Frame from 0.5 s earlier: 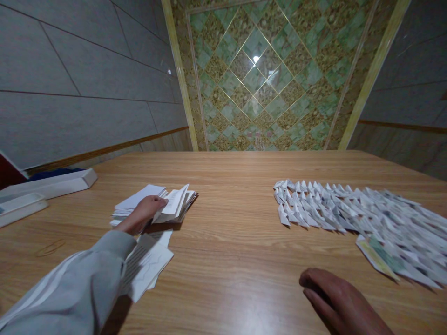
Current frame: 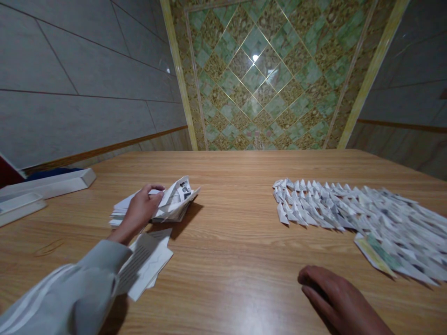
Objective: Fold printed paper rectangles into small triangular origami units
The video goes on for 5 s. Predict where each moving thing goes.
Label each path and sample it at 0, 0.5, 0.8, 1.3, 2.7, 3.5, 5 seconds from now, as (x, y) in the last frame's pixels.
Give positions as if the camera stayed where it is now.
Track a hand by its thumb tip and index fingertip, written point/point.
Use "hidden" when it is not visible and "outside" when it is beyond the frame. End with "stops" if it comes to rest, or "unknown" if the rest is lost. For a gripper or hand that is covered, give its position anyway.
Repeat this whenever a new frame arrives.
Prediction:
printed paper with dark pictures: (173, 198) (219, 229) (282, 294) (277, 270) (272, 278) (274, 275) (274, 274)
left hand: (162, 192)/(162, 191) (210, 215)/(209, 220) (263, 261)/(268, 265) (269, 290)/(282, 291) (257, 286)/(262, 261) outside/(291, 295) outside/(289, 294)
right hand: (303, 286)/(302, 294) (300, 287)/(292, 257) (301, 282)/(290, 254) (306, 276)/(290, 255) (292, 286)/(301, 293) (294, 281)/(300, 292) (291, 305)/(293, 307)

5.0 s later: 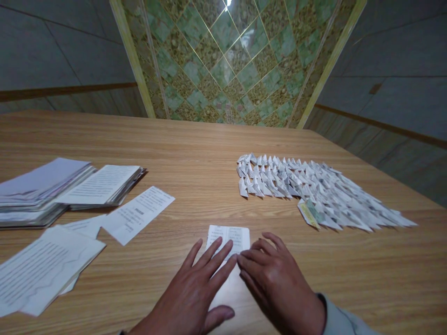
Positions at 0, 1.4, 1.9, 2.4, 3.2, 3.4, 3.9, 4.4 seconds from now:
printed paper with dark pictures: (228, 245) (231, 248) (232, 249) (230, 260) (225, 264) stops
left hand: (224, 310)/(240, 260) (226, 277)/(231, 267) (217, 269)/(219, 275) (214, 270)/(225, 268) (218, 281)/(217, 288) (215, 277)/(214, 284) (215, 274)/(217, 276) (213, 272)/(217, 249)
right hand: (241, 269)/(242, 271) (237, 256)/(233, 260) (242, 254)/(239, 257) (241, 263)/(241, 267) (241, 270)/(242, 274) (236, 265)/(244, 272) (237, 268)/(246, 274) (238, 261)/(246, 271)

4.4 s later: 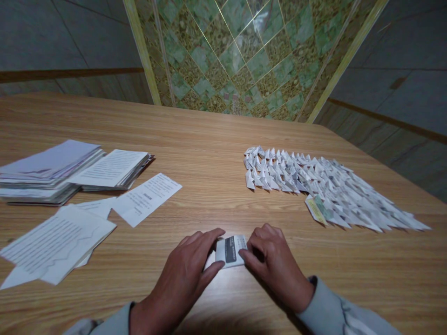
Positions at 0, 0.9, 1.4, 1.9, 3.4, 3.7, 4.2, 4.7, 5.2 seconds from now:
printed paper with dark pictures: (231, 251) (235, 251) (235, 250) (236, 250) (238, 250) (240, 252) (242, 253) (240, 235) (239, 235)
left hand: (218, 258)/(223, 237) (228, 271)/(242, 262) (227, 270)/(250, 262) (226, 271)/(252, 260) (230, 271)/(247, 257) (231, 273)/(253, 261) (230, 263)/(244, 255) (227, 257)/(235, 248) (230, 254)/(232, 253)
right hand: (242, 251)/(251, 261) (249, 250)/(249, 244) (248, 252)/(247, 249) (248, 246)/(246, 249) (249, 259)/(257, 261) (257, 265)/(263, 263) (249, 255)/(254, 252) (243, 255)/(247, 261) (247, 261)/(245, 246)

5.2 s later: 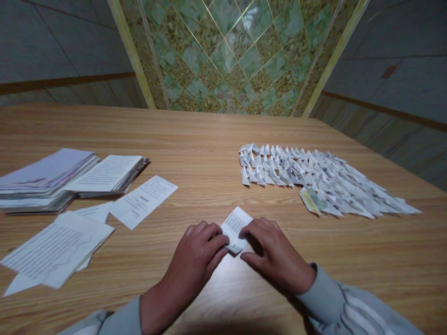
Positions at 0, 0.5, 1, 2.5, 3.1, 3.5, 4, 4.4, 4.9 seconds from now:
printed paper with dark pictures: (235, 230) (235, 227) (235, 227) (236, 228) (242, 225) (236, 239) stops
left hand: (226, 248)/(229, 248) (223, 239)/(222, 243) (224, 235)/(223, 238) (236, 245)/(232, 249) (222, 233)/(227, 230) (229, 245)/(228, 249) (230, 273)/(239, 253) (236, 289)/(241, 252) (237, 297)/(247, 255)
right hand: (244, 254)/(241, 240) (241, 241)/(246, 244) (239, 240)/(245, 242) (234, 241)/(240, 246) (246, 233)/(250, 241) (245, 251)/(242, 248) (249, 252)/(252, 250) (245, 245)/(252, 240) (244, 244)/(252, 242)

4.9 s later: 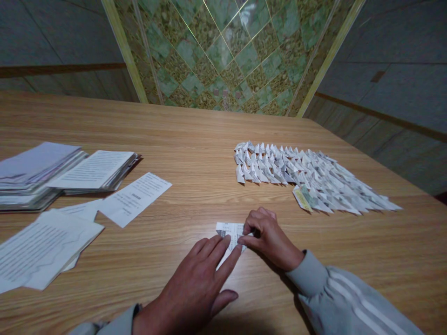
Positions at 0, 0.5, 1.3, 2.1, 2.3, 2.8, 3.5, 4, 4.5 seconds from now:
left hand: (231, 292)/(241, 252) (234, 293)/(242, 256) (231, 286)/(240, 253) (227, 281)/(243, 256) (227, 281)/(243, 256) (231, 282)/(244, 256) (231, 281)/(245, 259) stops
right hand: (238, 241)/(246, 239) (238, 239)/(244, 228) (240, 238)/(241, 234) (241, 238)/(244, 238) (242, 238)/(243, 234) (255, 227)/(253, 205) (242, 236)/(240, 231) (244, 235)/(243, 232) (244, 235)/(241, 235)

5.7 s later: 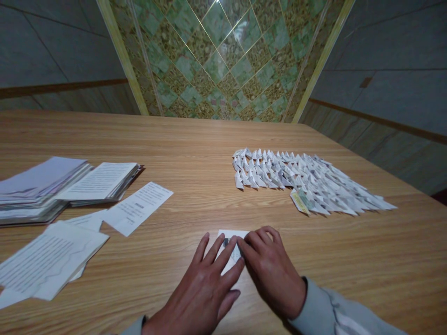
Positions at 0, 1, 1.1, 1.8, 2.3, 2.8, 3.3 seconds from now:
printed paper with dark pictures: (233, 244) (238, 245) (237, 245) (234, 245) (235, 249) (232, 236) (232, 235)
left hand: (226, 286)/(247, 259) (242, 286)/(244, 246) (244, 287)/(244, 246) (225, 241)/(229, 230) (226, 243)/(225, 246) (227, 244)/(228, 247) (225, 243)/(222, 247)
right hand: (241, 254)/(235, 244) (249, 249)/(244, 246) (245, 252)/(240, 246) (242, 240)/(240, 234) (239, 246)/(238, 238) (236, 236)/(240, 243) (242, 243)/(241, 244)

